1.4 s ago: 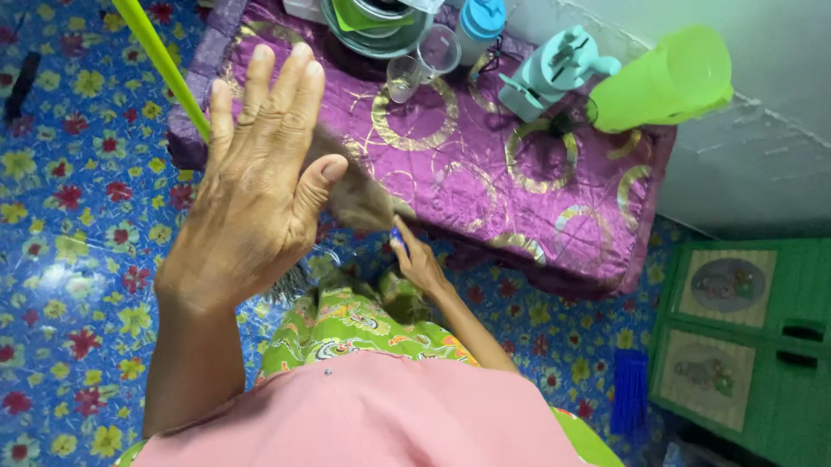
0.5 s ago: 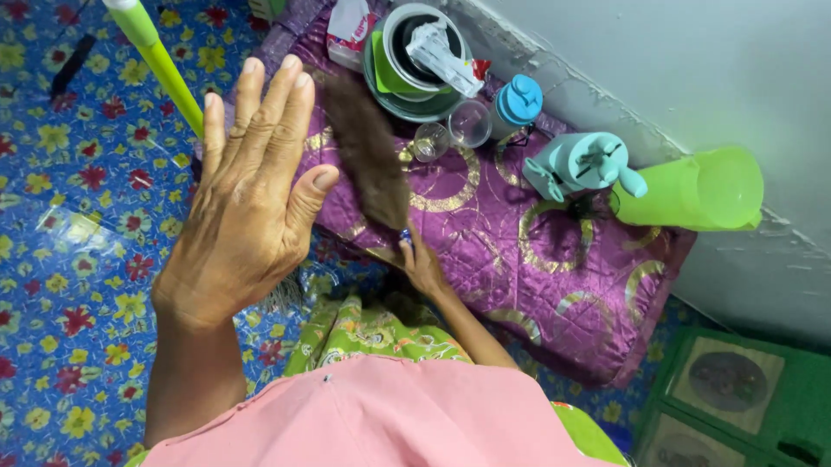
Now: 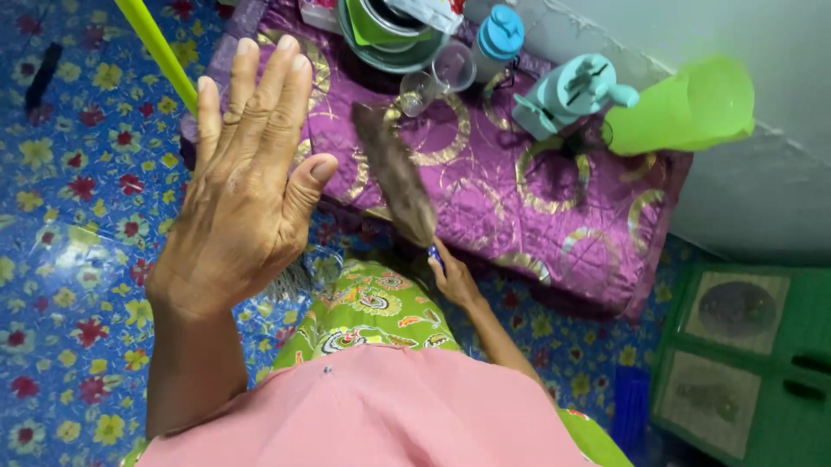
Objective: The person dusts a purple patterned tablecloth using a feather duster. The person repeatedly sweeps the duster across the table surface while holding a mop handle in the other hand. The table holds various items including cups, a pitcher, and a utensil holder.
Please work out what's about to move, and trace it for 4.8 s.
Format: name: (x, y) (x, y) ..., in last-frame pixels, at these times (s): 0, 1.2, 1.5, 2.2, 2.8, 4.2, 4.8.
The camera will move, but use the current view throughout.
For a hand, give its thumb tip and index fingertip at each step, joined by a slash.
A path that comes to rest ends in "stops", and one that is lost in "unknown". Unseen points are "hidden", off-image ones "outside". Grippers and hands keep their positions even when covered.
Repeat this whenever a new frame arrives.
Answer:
brown feather duster with blue handle: (403, 188) (618, 247) (589, 228) (652, 248) (614, 260) (486, 191) (345, 182)
left hand: (329, 161)/(304, 65) (592, 245)/(602, 173) (654, 259)/(668, 191) (685, 276)/(695, 217) (686, 271)/(702, 213) (381, 188)/(363, 104) (322, 178)/(291, 90)
right hand: (431, 261)/(433, 236) (573, 301)/(584, 296) (588, 296)/(596, 284) (620, 301)/(630, 292) (591, 329)/(599, 319) (478, 267)/(489, 251) (385, 246)/(383, 219)

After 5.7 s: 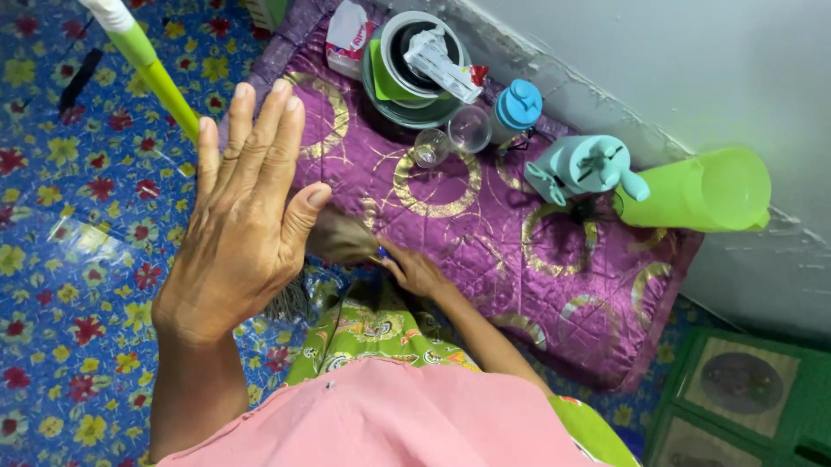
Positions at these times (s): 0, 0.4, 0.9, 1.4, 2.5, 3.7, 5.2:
brown feather duster with blue handle: (327, 233) (353, 229) (431, 242) (513, 218) (643, 260) (498, 287) (417, 197)
left hand: (326, 190)/(298, 104) (351, 201)/(333, 113) (398, 222)/(393, 139) (509, 265)/(521, 190) (696, 333)/(713, 275) (647, 309)/(660, 245) (391, 205)/(384, 123)
right hand: (383, 263)/(377, 235) (400, 283)/(399, 255) (458, 325)/(466, 301) (513, 292)/(525, 277) (639, 326)/(651, 316) (526, 359)/(533, 335) (431, 278)/(441, 253)

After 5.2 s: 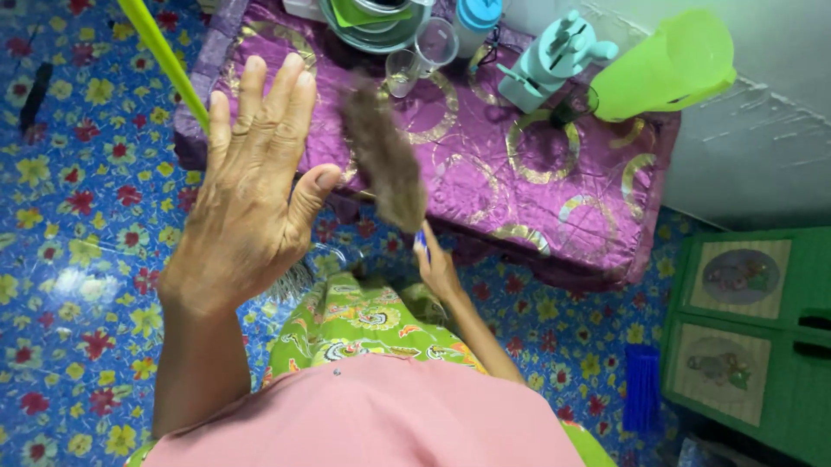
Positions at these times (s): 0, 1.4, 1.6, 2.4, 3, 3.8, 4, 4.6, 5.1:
brown feather duster with blue handle: (390, 166) (344, 135) (319, 209) (500, 193) (555, 210) (635, 183) (669, 229) (654, 250) (559, 190)
left hand: (335, 175)/(307, 81) (236, 117)/(178, 23) (268, 130)/(219, 35) (321, 184)/(296, 96) (465, 221)/(455, 135) (643, 254)/(650, 190) (659, 250)/(662, 186) (663, 246)/(671, 181) (544, 218)/(544, 141)
right hand: (419, 248)/(425, 221) (388, 211)/(391, 183) (381, 242)/(374, 215) (497, 265)/(508, 250) (535, 284)/(545, 276) (625, 246)/(637, 236) (626, 272)/(640, 268) (610, 308)/(621, 301) (536, 263)/(551, 250)

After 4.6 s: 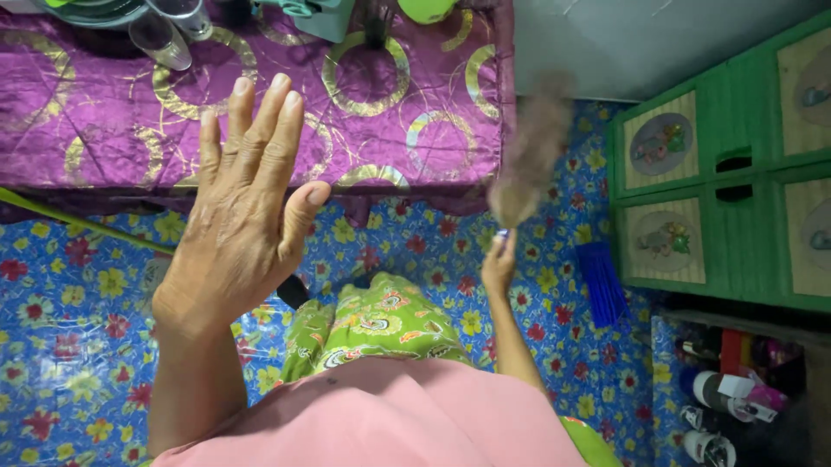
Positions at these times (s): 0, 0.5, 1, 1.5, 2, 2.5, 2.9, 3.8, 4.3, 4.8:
brown feather duster with blue handle: (528, 162) (402, 131) (324, 106) (287, 140) (138, 138) (61, 210) (251, 194) (460, 162) (517, 119) (527, 125)
left hand: (324, 190)/(299, 102) (99, 213)/(38, 108) outside outside outside outside outside (44, 204)/outside (260, 201)/(233, 118) (312, 197)/(292, 121)
right hand: (501, 238)/(514, 226) (406, 217)/(419, 198) (337, 188)/(349, 165) (302, 226)/(315, 201) (205, 212)/(200, 181) (161, 238)/(140, 212) (322, 251)/(315, 225) (449, 232)/(462, 222) (501, 182)/(514, 171) (500, 183)/(515, 175)

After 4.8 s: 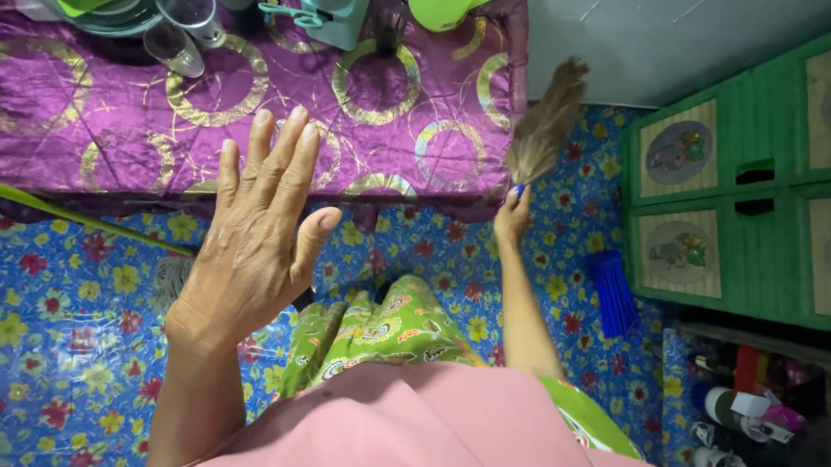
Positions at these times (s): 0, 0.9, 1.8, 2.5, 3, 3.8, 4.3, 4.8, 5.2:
brown feather duster with blue handle: (543, 132) (332, 219) (343, 143) (146, 172) (75, 102) (175, 201) (319, 115) (401, 148) (380, 154)
left hand: (334, 216)/(315, 136) (174, 272)/(147, 177) outside outside outside outside outside outside (146, 257)/(116, 169)
right hand: (515, 191)/(530, 183) (378, 287)/(379, 262) (342, 224)/(358, 203) (231, 229)/(227, 200) (159, 173)/(150, 142) (266, 244)/(255, 219) (334, 187)/(349, 168) (409, 223)/(421, 208) (421, 227)/(427, 204)

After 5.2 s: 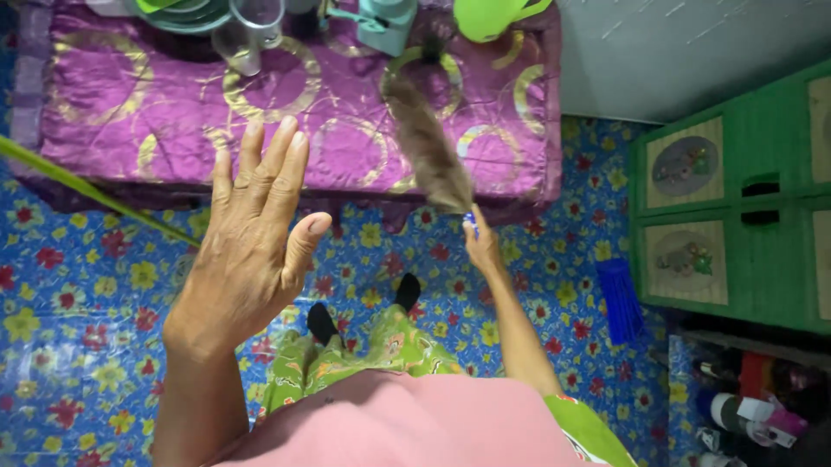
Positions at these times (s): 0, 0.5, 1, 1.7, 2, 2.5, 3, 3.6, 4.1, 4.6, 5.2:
brown feather duster with blue handle: (431, 153) (524, 113) (483, 189) (423, 183) (365, 167) (276, 158) (224, 207) (200, 115) (73, 115) (154, 164) (226, 173)
left hand: (325, 221)/(303, 140) (437, 193)/(420, 124) (453, 187)/(441, 120) (306, 216)/(283, 133) (200, 234)/(171, 151) (46, 271)/outside outside outside outside outside outside
right hand: (467, 224)/(473, 204) (536, 174)/(546, 162) (503, 261)/(509, 244) (439, 261)/(449, 242) (397, 238)/(400, 213) (341, 214)/(338, 188) (302, 250)/(298, 224) (258, 189)/(258, 161) (174, 161)/(154, 133) (241, 213)/(227, 189) (301, 225)/(294, 197)

